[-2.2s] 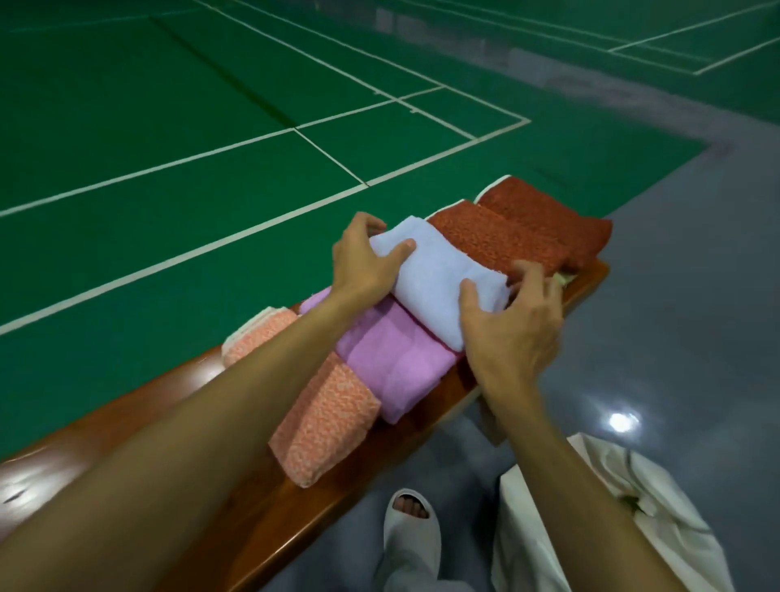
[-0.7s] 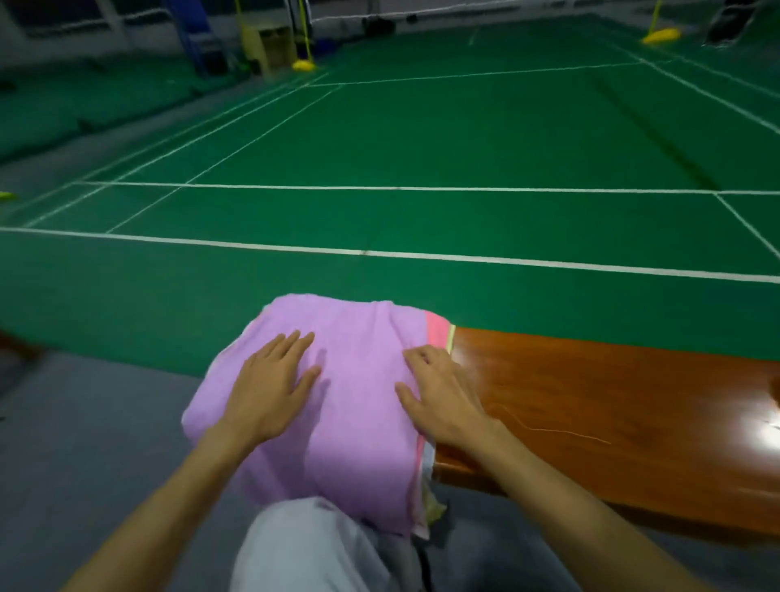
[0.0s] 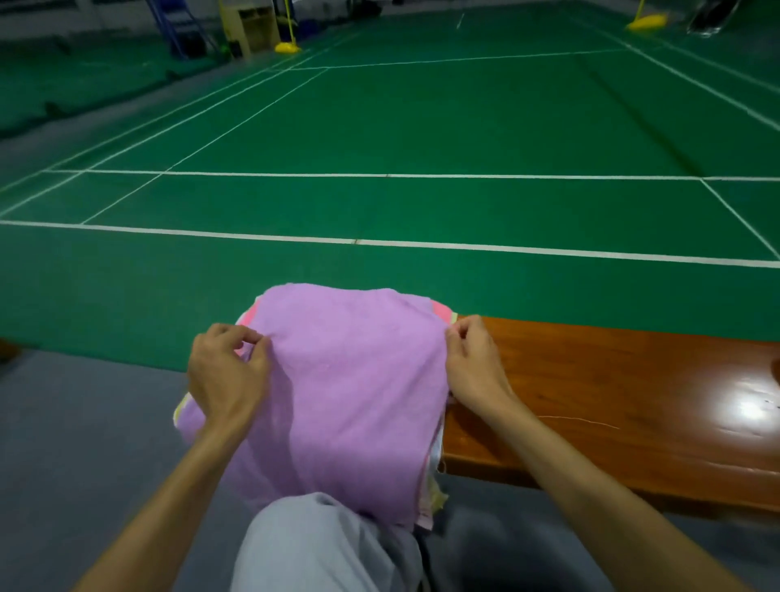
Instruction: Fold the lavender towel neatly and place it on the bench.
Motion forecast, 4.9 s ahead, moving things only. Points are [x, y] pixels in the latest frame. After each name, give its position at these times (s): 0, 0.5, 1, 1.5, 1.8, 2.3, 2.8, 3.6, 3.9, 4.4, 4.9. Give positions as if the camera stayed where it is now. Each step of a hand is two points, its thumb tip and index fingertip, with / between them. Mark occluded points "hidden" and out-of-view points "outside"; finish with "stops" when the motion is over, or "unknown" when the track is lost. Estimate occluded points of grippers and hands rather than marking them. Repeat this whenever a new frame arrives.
lavender towel: [341, 391] [548, 423] [613, 416] [604, 420] [604, 420] [618, 422] [624, 423] [631, 272] [619, 345] [591, 419] [592, 420]
left hand: [260, 342]/[262, 346] [475, 338]/[470, 345] [562, 384]/[536, 343] [538, 381]/[512, 338] [528, 377]/[489, 350] [507, 367]/[499, 359] [497, 347]/[497, 339] [493, 235]/[502, 244] [501, 354]/[484, 360] [526, 386]/[508, 400] [533, 382]/[509, 338]
right hand: [451, 328]/[449, 340] [657, 355]/[640, 354] [682, 372]/[708, 341] [677, 391]/[676, 351] [694, 382]/[733, 376] [737, 387]/[737, 342] outside/[759, 359] outside outside [729, 432]/[725, 441] [685, 390]/[674, 350]

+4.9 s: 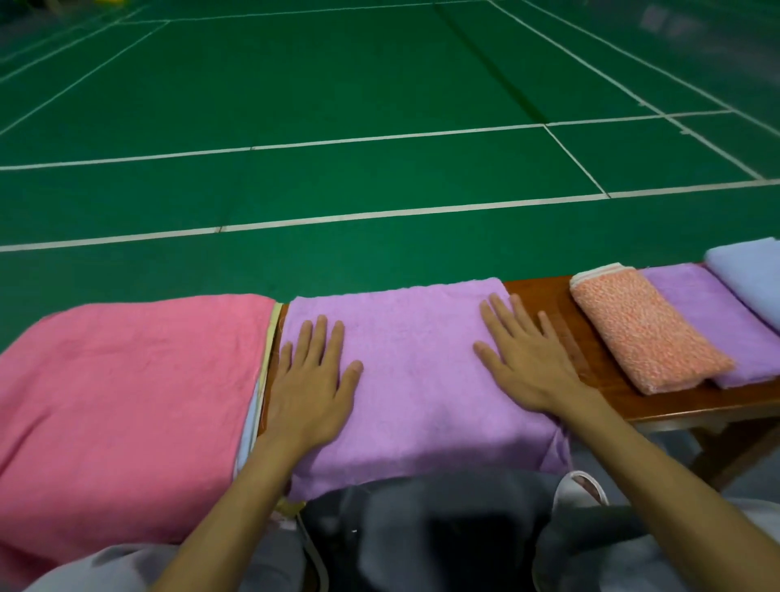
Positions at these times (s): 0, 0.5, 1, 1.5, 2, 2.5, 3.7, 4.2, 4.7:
lavender towel: [417, 385] [417, 385] [415, 383] [422, 381] [428, 377] [417, 298] [419, 373] [419, 372] [449, 364]
left hand: [354, 362]/[335, 320] [332, 344]/[311, 321] [317, 348]/[306, 359] [291, 348]/[289, 320] [283, 325]/[277, 328] [270, 340]/[276, 333] [353, 360]/[332, 318] [433, 373]/[405, 325] [470, 356]/[433, 311]
right hand: [483, 340]/[485, 299] [492, 332]/[510, 305] [512, 332]/[519, 334] [544, 311]/[525, 286] [559, 287]/[549, 293] [564, 311]/[548, 283] [495, 339]/[497, 302] [494, 328]/[517, 325] [531, 293]/[545, 256]

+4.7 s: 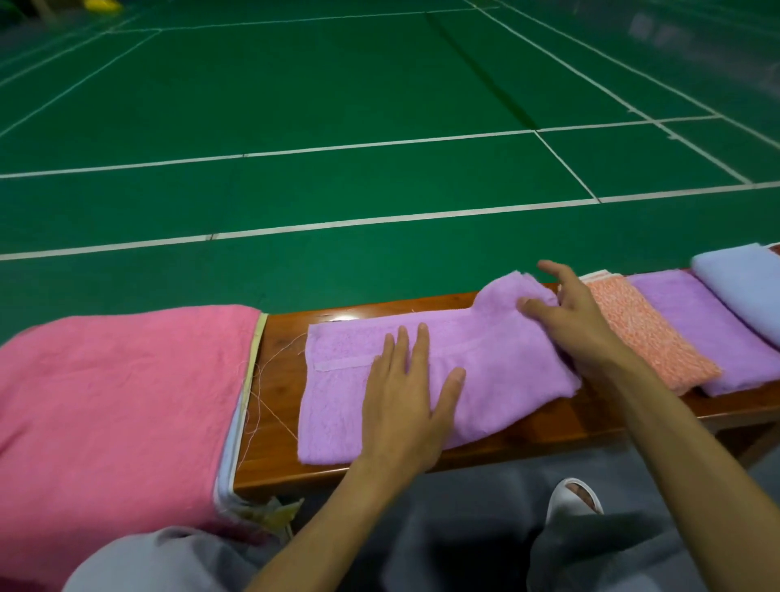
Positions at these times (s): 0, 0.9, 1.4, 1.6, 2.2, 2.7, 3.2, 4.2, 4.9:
lavender towel: [436, 375] [362, 389] [367, 381] [367, 381] [367, 381] [373, 396] [376, 377] stops
left hand: [456, 367]/[420, 321] [322, 350]/[309, 342] [361, 378]/[344, 332] [355, 377]/[339, 332] [372, 420]/[371, 366] [323, 470]/[350, 424] [321, 360]/[328, 354] [336, 377]/[338, 347] [358, 378]/[319, 391]
right hand: [519, 302]/[533, 264] [396, 349]/[402, 311] [382, 385]/[384, 332] [398, 372]/[401, 324] [384, 437]/[388, 356] [436, 463]/[411, 419] [417, 342]/[423, 356] [408, 372]/[412, 332] [411, 352]/[450, 383]

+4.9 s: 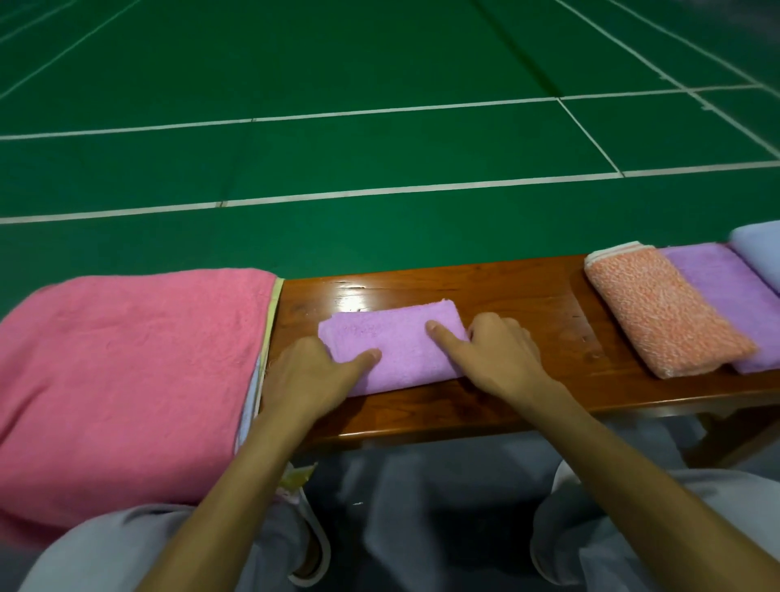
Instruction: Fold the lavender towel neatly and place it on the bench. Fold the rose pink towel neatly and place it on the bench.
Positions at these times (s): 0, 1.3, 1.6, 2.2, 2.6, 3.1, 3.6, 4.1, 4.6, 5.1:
lavender towel: [395, 347] [738, 256] outside [743, 285] stops
rose pink towel: [134, 391] [134, 391] [134, 391] [134, 391] [134, 391] [134, 391] [155, 401] [269, 382] [439, 360] [430, 361]
left hand: [378, 345]/[337, 358] [655, 234]/[624, 219] [741, 250]/[708, 233] [772, 308]/[761, 271] [588, 292]/[595, 249] [127, 348]/[127, 321] outside/[5, 386] [221, 334]/[222, 333] [374, 343]/[328, 306] [397, 354]/[377, 308]
right hand: [433, 321]/[471, 353] [749, 262]/[755, 249] outside outside [664, 285]/[678, 248] [263, 376]/[273, 346] [230, 344]/[241, 347] [423, 282]/[420, 289] [519, 316]/[533, 303] [440, 359]/[439, 311]

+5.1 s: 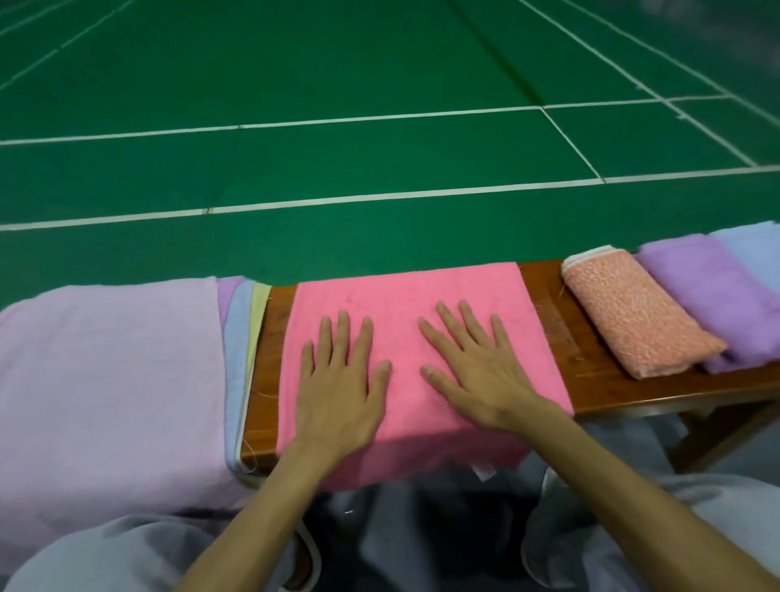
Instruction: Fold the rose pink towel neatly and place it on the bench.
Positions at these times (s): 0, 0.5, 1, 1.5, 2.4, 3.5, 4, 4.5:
rose pink towel: [417, 366] [417, 366] [425, 368] [436, 368] [433, 372] [414, 318] [418, 362] [413, 363]
left hand: [383, 360]/[363, 314] [339, 348]/[311, 323] [310, 332]/[304, 351] [311, 327]/[309, 309] [292, 342]/[288, 333] [300, 356]/[266, 375] [325, 395]/[308, 412] [380, 355]/[366, 308]
right hand: [426, 364]/[424, 316] [490, 325]/[492, 287] [520, 325]/[536, 341] [551, 302]/[527, 281] [561, 304]/[555, 288] [571, 342]/[562, 342] [564, 399]/[556, 402] [451, 346]/[451, 301]

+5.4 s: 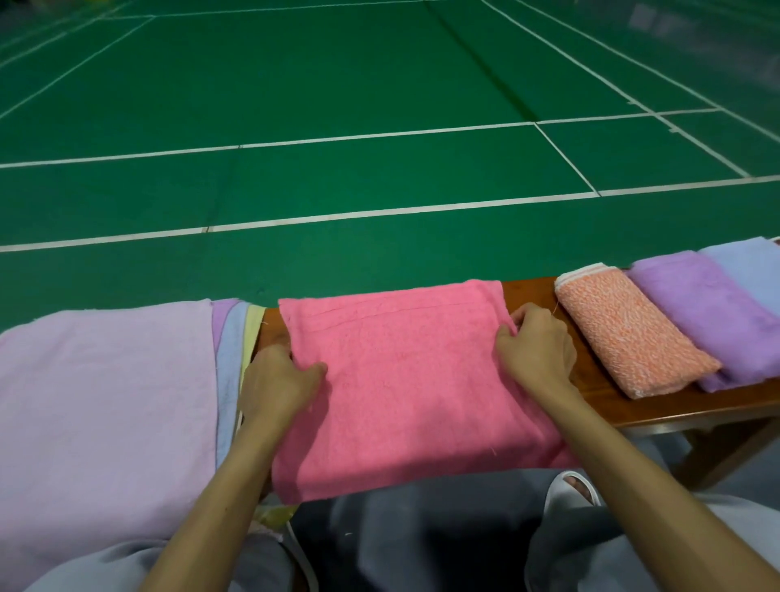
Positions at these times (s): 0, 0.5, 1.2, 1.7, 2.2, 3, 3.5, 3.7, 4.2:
rose pink towel: [412, 388] [413, 387] [412, 396] [390, 282] [414, 357] [414, 357] [425, 361] [455, 358] [391, 368]
left hand: [322, 359]/[306, 370] [321, 361]/[308, 356] [279, 381]/[288, 346] [235, 267]/[237, 262] [328, 363]/[307, 342] [353, 359]/[324, 316] [411, 368]/[384, 322] [438, 365]/[410, 321] [346, 313]/[378, 321]
right hand: [511, 322]/[514, 326] [523, 313]/[510, 330] [537, 323]/[520, 297] [556, 250]/[545, 225] [551, 343]/[545, 330] [493, 333]/[508, 297] [520, 327]/[517, 328] [550, 313]/[540, 295] [388, 347]/[361, 305]

